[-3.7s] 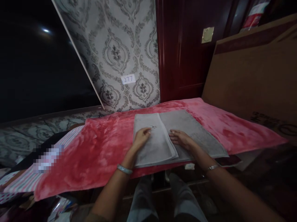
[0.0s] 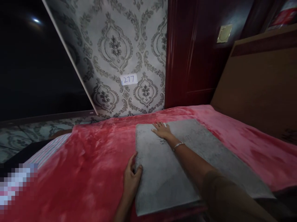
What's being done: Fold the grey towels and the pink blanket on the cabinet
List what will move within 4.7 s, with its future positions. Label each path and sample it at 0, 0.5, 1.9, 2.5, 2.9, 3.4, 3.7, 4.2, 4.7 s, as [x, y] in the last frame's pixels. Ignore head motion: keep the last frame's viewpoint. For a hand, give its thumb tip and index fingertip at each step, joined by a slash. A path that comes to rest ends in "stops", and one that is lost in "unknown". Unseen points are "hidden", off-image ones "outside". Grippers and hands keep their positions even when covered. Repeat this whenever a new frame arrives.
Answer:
grey towel: [179, 157] [180, 158] [178, 159] [161, 160] [161, 162] [163, 160] [163, 158] [163, 157] [160, 156]
left hand: [141, 166]/[136, 154] [142, 165]/[136, 152] [139, 163]/[133, 151] [137, 164]/[135, 155] [137, 165]/[137, 156] [140, 153]/[139, 146] [149, 138]/[146, 132] [149, 139]/[150, 130] [150, 139]/[149, 130]
right hand: [152, 129]/[153, 124] [163, 147]/[162, 137] [250, 169]/[246, 164] [170, 171]/[158, 157] [166, 178]/[155, 169] [171, 199]/[152, 179] [173, 198]/[154, 179] [162, 196]/[151, 185] [167, 180]/[164, 159]

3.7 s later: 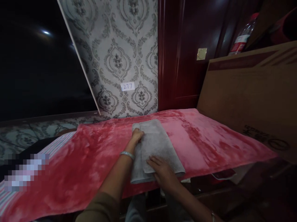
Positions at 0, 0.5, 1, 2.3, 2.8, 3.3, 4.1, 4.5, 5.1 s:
left hand: [143, 133]/[141, 129] [143, 134]/[144, 128] [143, 135]/[144, 128] [143, 145]/[143, 136] [165, 137]/[164, 130] [160, 129]/[157, 123] [154, 140]/[153, 133] [150, 143]/[151, 135] [133, 154]/[132, 147]
right hand: [157, 174]/[145, 161] [149, 172]/[142, 165] [154, 163]/[153, 149] [150, 161]/[150, 148] [149, 161]/[149, 148] [151, 165]/[149, 149] [151, 161]/[150, 149] [148, 164]/[147, 153] [141, 181]/[141, 159]

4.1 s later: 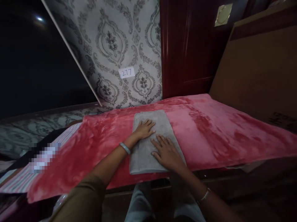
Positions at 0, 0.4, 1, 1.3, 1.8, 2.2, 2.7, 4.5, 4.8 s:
grey towel: [153, 138] [155, 138] [155, 139] [154, 140] [153, 139] [153, 139] [151, 138] [156, 129] [150, 142]
left hand: [155, 131]/[155, 123] [152, 133]/[153, 126] [132, 146]/[133, 139] [134, 154]/[132, 144] [129, 163]/[134, 147] [139, 165]/[145, 154] [141, 157]/[144, 151] unknown
right hand: [152, 153]/[151, 140] [148, 156]/[148, 145] [141, 172]/[141, 151] [146, 173]/[141, 152] [151, 166]/[142, 151] [160, 168]/[149, 156] [181, 166]/[180, 154] [190, 118]/[184, 123] [179, 133]/[176, 136]

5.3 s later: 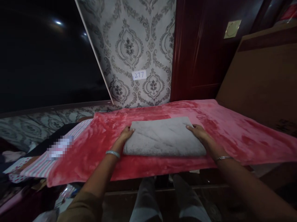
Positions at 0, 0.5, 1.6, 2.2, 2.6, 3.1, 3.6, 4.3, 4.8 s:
left hand: [135, 130]/[133, 128] [147, 122]/[143, 116] [144, 131]/[141, 126] [143, 130]/[141, 125] [143, 130]/[141, 125] [144, 131]/[141, 125] [153, 140]/[151, 131] [138, 143]/[137, 137] [132, 138]/[128, 134]
right hand: [185, 127]/[186, 128] [170, 122]/[171, 114] [159, 130]/[160, 123] [178, 126]/[179, 121] [174, 126]/[175, 121] [161, 141]/[161, 132] [164, 141]/[163, 133] [195, 145]/[192, 137] [194, 140]/[195, 134]

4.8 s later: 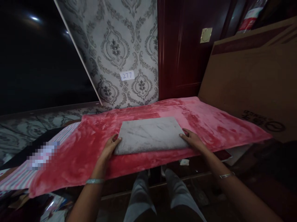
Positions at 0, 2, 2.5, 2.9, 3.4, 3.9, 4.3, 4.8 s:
grey towel: [150, 134] [153, 140] [152, 142] [150, 141] [235, 147] hidden outside outside
left hand: [122, 137]/[118, 134] [125, 142]/[126, 142] [138, 131]/[140, 130] unknown

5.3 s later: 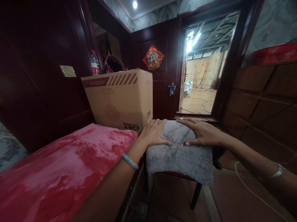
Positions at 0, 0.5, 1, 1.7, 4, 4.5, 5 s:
left hand: [172, 145]/[167, 120] [173, 145]/[167, 122] [167, 142]/[163, 119] [168, 146]/[164, 122] unknown
right hand: [184, 143]/[175, 120] [184, 142]/[178, 120] [183, 138]/[178, 118] [187, 142]/[183, 122] outside unknown

